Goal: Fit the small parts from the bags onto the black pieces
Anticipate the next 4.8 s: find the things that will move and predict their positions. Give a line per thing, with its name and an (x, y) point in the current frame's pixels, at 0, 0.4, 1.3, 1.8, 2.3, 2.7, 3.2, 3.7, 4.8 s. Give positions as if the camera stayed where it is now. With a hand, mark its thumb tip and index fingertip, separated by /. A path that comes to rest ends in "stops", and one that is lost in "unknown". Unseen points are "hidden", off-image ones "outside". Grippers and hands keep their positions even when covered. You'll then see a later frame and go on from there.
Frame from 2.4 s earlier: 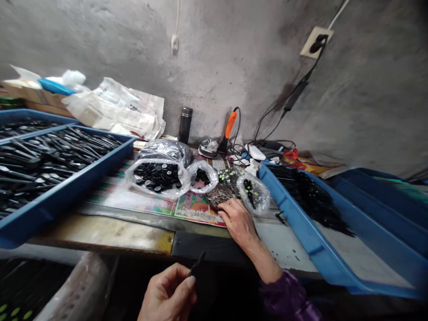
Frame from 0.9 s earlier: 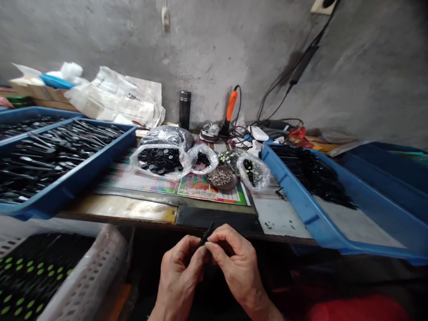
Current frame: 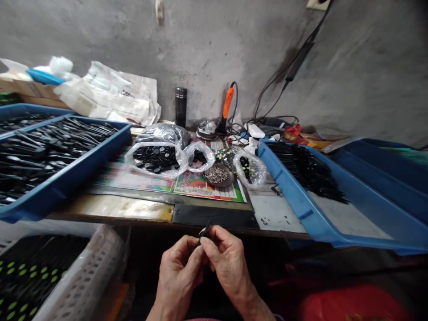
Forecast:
long black plastic piece with round pivot: (201, 239) (200, 238) (199, 240) (206, 247) (203, 242) (202, 244) (207, 249) (202, 244) (206, 250)
tiny metal screw: hidden hidden (202, 231) (208, 245) (208, 245) (208, 246) (207, 246) hidden (206, 248)
left hand: (212, 245)/(208, 256) (212, 243)/(206, 256) (210, 244)/(204, 258) (213, 249)/(207, 265) (212, 246)/(206, 260) (211, 247)/(205, 262) (210, 250)/(207, 266) (210, 248)/(204, 263) (211, 251)/(206, 267)
right hand: (201, 237)/(204, 246) (201, 238)/(203, 249) (198, 236)/(205, 249) (209, 225)/(206, 244) (204, 233)/(202, 238) (200, 239)/(201, 242) (207, 227)/(205, 245) (203, 237)/(201, 240) (208, 230)/(206, 246)

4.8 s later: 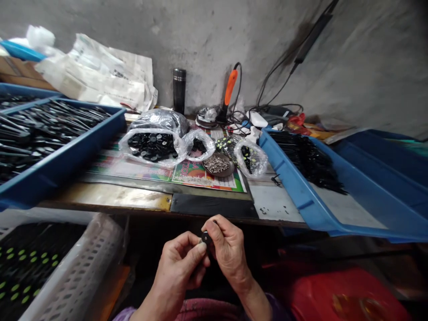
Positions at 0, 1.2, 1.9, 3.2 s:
right hand: (207, 219)/(205, 235) (200, 233)/(199, 233) (210, 224)/(206, 241) (206, 227)/(203, 236)

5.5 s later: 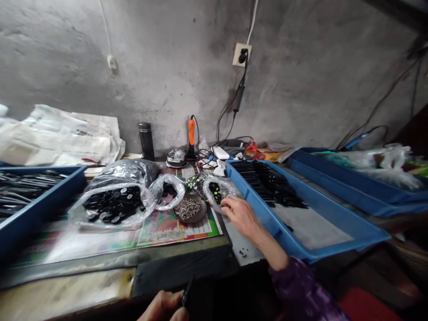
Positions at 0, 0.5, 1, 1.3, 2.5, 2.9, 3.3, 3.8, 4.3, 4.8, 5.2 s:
long black plastic piece with round pivot: hidden hidden hidden (182, 299) (178, 320) outside outside outside outside (178, 319) outside
small green and black cap: hidden (216, 192) (218, 205) (206, 267) outside outside outside outside outside (179, 318) outside
right hand: (224, 207)/(220, 208) (214, 201)/(217, 201) (219, 208)/(216, 210) (208, 269)/(206, 269) outside outside/(190, 319) outside/(192, 307) outside/(191, 303) outside/(192, 304) outside/(193, 309) outside/(190, 315)

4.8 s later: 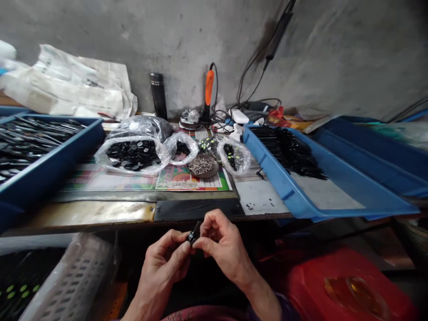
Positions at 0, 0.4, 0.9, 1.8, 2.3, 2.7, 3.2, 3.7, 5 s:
long black plastic piece with round pivot: (192, 237) (192, 239) (186, 239) (185, 237) (186, 239) (183, 240) (184, 238) (183, 238) (181, 236)
small green and black cap: (193, 237) (193, 240) (188, 241) (187, 239) (187, 240) (187, 242) (186, 240) (185, 239) (182, 238)
left hand: (196, 243)/(193, 246) (194, 244)/(192, 248) (187, 241)/(185, 246) (186, 241)/(186, 247) (186, 244)/(186, 250) (183, 242)/(184, 248) (182, 242)/(184, 248) stops
right hand: (193, 241)/(204, 234) (191, 243)/(201, 238) (193, 245)/(187, 243) (188, 244)/(190, 240) (188, 244)/(189, 243) (188, 247)/(187, 243) (185, 244)/(189, 242) (184, 247)/(185, 239) (182, 242)/(185, 241)

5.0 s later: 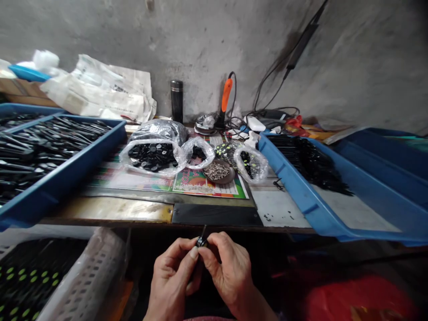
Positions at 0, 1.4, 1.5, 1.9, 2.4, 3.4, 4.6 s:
right hand: (204, 248)/(205, 247) (209, 237)/(211, 215) (206, 238)/(208, 215) (207, 238)/(210, 214) (207, 239)/(210, 215) (201, 242)/(206, 220) (203, 243)/(204, 253)

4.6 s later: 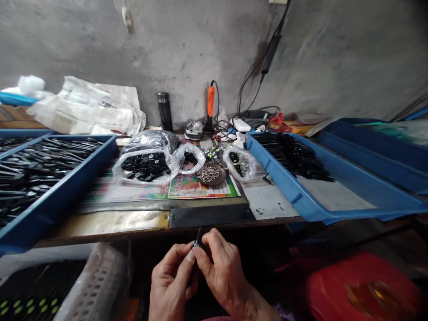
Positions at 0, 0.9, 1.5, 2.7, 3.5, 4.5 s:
long black plastic piece with round pivot: (197, 243) (197, 245) (197, 247) (192, 243) (191, 245) (174, 253)
small green and black cap: (198, 244) (198, 247) (198, 249) hidden (193, 246) (176, 244)
left hand: (199, 250)/(199, 255) (198, 251)/(200, 255) (199, 251)/(199, 254) (196, 250)/(197, 255) (194, 251)/(195, 255) (177, 249)/(177, 249)
right hand: (199, 243)/(201, 252) (193, 247)/(198, 225) (201, 237)/(202, 220) (193, 244)/(198, 252) (190, 244)/(197, 254) (190, 249)/(197, 261)

